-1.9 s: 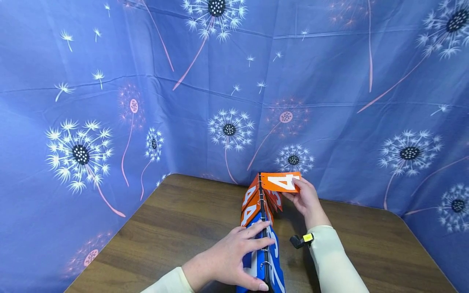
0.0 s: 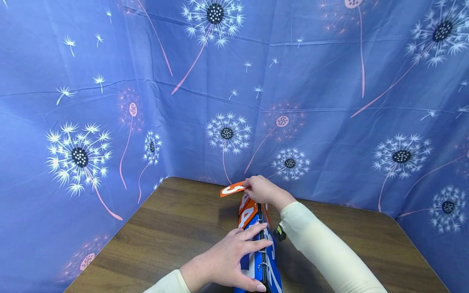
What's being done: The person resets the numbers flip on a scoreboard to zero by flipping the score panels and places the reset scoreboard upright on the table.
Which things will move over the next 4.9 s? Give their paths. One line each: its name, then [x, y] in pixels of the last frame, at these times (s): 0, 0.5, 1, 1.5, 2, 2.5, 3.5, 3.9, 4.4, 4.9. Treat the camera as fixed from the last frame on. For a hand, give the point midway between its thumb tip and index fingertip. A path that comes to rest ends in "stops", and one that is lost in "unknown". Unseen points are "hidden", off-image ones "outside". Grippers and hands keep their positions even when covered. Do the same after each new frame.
orange number card (4/3): [234, 190] [245, 198] [248, 195] stops
orange number card (3/2): [265, 197] [265, 197] [265, 197] [265, 197] [265, 197] [266, 196] [271, 195] [274, 193] [278, 181] [265, 163]
right hand: [247, 190] [247, 196] [252, 175] [275, 195] [271, 200] [273, 202] [281, 200] [286, 194] [290, 179] [266, 168]

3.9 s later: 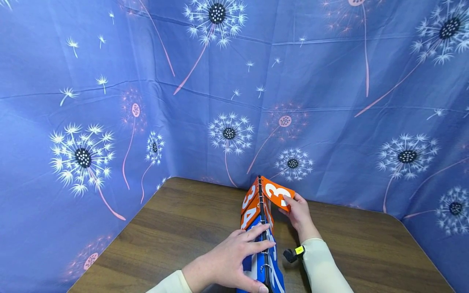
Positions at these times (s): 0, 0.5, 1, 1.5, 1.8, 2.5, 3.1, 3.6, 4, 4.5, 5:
orange number card (3/2): [277, 194] [281, 181] [267, 163] [237, 176] [236, 189] [247, 200] [251, 195] stops
right hand: [289, 194] [293, 179] [269, 168] [250, 182] [251, 192] [255, 195] [276, 186] [273, 200] [273, 202] [281, 205] [283, 200]

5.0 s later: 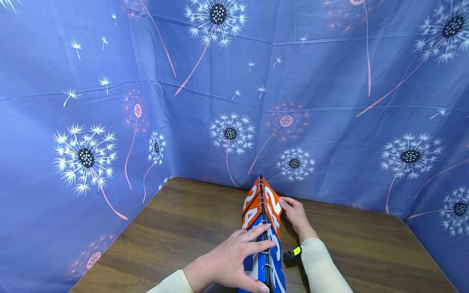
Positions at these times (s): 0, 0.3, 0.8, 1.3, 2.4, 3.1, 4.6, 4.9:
orange number card (2/1): [271, 197] [271, 197] [274, 197] [279, 193] [280, 191] [279, 191] [235, 192] [246, 199]
second orange number card (4/3): [273, 216] [273, 216] [275, 218] [281, 214] [282, 212] [269, 214] stops
right hand: [284, 200] [284, 199] [286, 201] [294, 192] [300, 189] [293, 194] [251, 193] [250, 194]

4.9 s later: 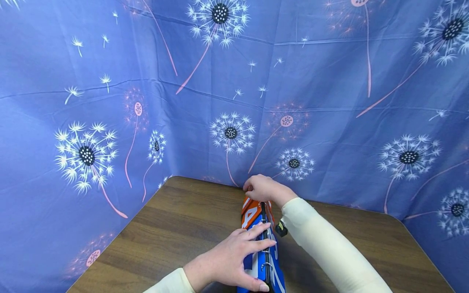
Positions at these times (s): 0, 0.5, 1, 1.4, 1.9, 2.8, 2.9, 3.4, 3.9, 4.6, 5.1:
orange number card (1/0): hidden [266, 195] [266, 195] [266, 195] [271, 196] [280, 184] [281, 181] [260, 161] [238, 189] [251, 195] [251, 195]
right hand: [250, 194] [275, 182] [274, 200] [274, 199] [279, 201] [298, 181] [294, 179] [263, 169] [250, 192] [251, 187] [278, 197]

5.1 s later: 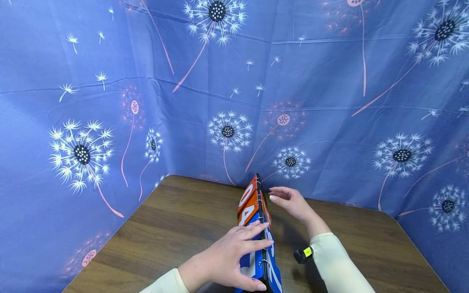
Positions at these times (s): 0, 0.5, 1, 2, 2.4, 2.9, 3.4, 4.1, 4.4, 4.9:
second orange number card (4/3): [266, 212] [265, 213] [269, 216] [274, 210] [283, 203] [280, 189] [261, 177] [239, 209] [244, 214] [248, 212]
right hand: [275, 195] [272, 215] [274, 216] [284, 206] [297, 194] [293, 185] [263, 183] [252, 210] [255, 211] [253, 199]

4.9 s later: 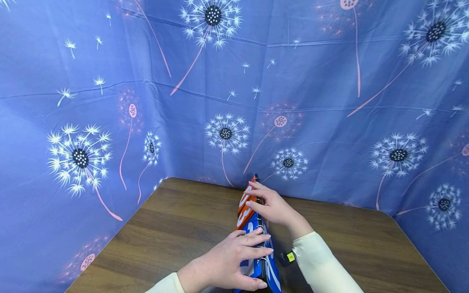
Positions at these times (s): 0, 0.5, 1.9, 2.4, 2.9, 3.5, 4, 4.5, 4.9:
second orange number card (3/2): [265, 217] [265, 217] [270, 216] [276, 210] [279, 191] [249, 178] [239, 216] [247, 212] [247, 212]
right hand: [251, 200] [270, 213] [280, 215] [285, 205] [295, 191] [255, 191] [251, 211] [265, 192] [272, 208]

